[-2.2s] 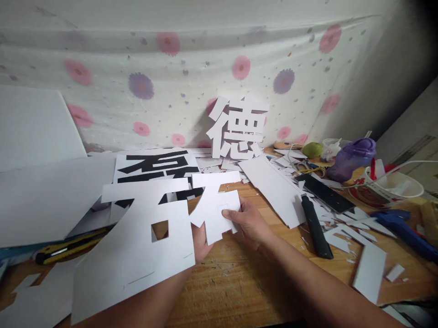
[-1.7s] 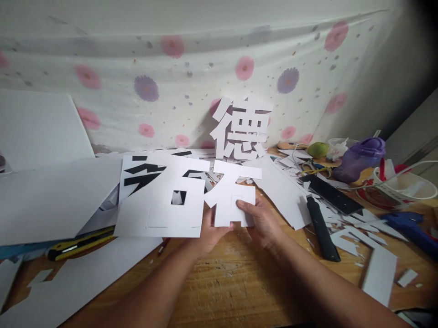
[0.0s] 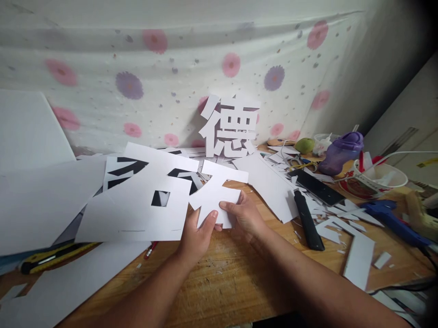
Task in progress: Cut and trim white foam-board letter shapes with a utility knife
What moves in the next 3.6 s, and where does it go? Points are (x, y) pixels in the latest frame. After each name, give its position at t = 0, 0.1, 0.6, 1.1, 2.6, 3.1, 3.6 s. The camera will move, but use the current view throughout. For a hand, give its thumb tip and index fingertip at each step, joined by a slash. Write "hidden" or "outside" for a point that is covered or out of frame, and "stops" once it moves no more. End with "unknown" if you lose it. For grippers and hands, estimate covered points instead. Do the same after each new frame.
white foam-board cutout of two joined 石 shapes: (181, 195) (181, 195) (181, 197) (178, 203) (179, 191) (192, 197) (200, 186)
left hand: (219, 210)/(219, 213) (219, 210)/(218, 211) (221, 211)/(221, 216) (223, 214)/(223, 225) (215, 205)/(215, 202) unknown
right hand: (220, 203)/(223, 197) (221, 203)/(223, 197) (223, 202)/(227, 195) (223, 201)/(230, 193) (224, 202)/(230, 192) (223, 227)/(218, 225) (238, 253)/(223, 236)

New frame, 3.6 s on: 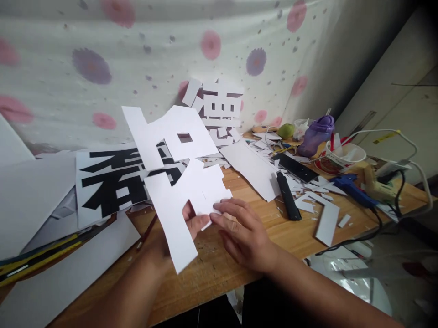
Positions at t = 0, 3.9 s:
white foam-board cutout of two joined 石 shapes: (185, 173) (180, 142)
black utility knife: (287, 196) (243, 244)
left hand: (206, 212)/(209, 192) (201, 203)/(203, 189)
right hand: (226, 231)/(211, 217) (231, 230)/(223, 209)

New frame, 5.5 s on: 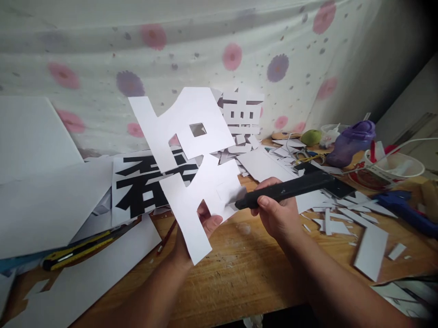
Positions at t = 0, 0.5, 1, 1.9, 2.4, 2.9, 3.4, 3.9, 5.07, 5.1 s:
left hand: (220, 215)/(222, 204) (225, 220)/(223, 202) (223, 220)/(221, 208) (222, 220)/(224, 204) (227, 221)/(222, 205) (231, 221)/(229, 209) (229, 219)/(227, 208) (230, 221)/(229, 208) (230, 222)/(226, 210) (230, 222)/(226, 211)

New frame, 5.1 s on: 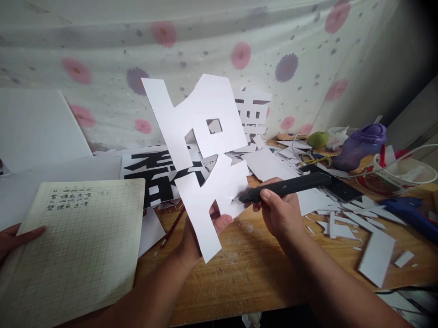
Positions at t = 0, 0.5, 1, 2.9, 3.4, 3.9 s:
white foam-board cutout of two joined 石 shapes: (204, 155) (203, 155) (198, 153) hidden (197, 154) (205, 169)
black utility knife: (285, 188) (285, 187) (289, 190) (294, 187) (292, 185) (310, 194)
right hand: (260, 190)/(262, 191) (261, 189)/(264, 191) (266, 192)/(268, 191) (268, 184)/(269, 189) (268, 182)/(268, 186) (278, 187)/(281, 171)

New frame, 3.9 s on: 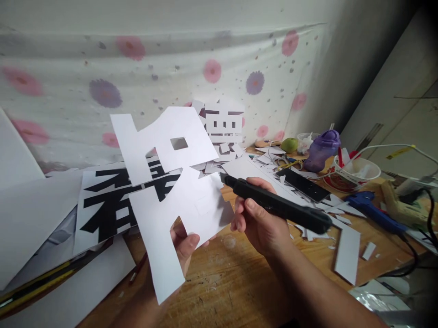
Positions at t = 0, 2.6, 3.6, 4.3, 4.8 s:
black utility knife: (277, 205) (307, 262) (334, 273) (299, 217) (267, 227)
right hand: (248, 201)/(250, 183) (242, 222)/(254, 220) (251, 231)/(261, 231) (266, 211)/(262, 191) (268, 210)/(248, 200)

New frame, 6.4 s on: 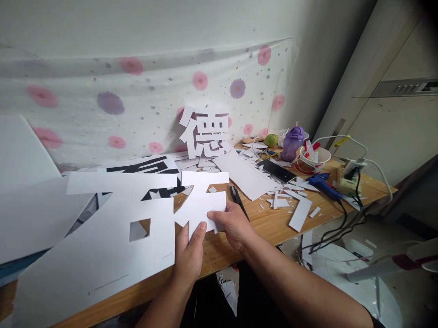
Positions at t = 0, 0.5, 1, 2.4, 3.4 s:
white foam-board cutout of two joined 石 shapes: (164, 219) (165, 222) (166, 214) (173, 220) (154, 211)
left hand: (204, 220)/(199, 208) (203, 222)/(198, 210) (203, 217)/(199, 208) (211, 224)/(207, 213) (191, 216)/(192, 209)
right hand: (206, 214)/(208, 204) (204, 212)/(208, 207) (205, 211)/(209, 202) (214, 212)/(223, 200) (213, 202)/(216, 208)

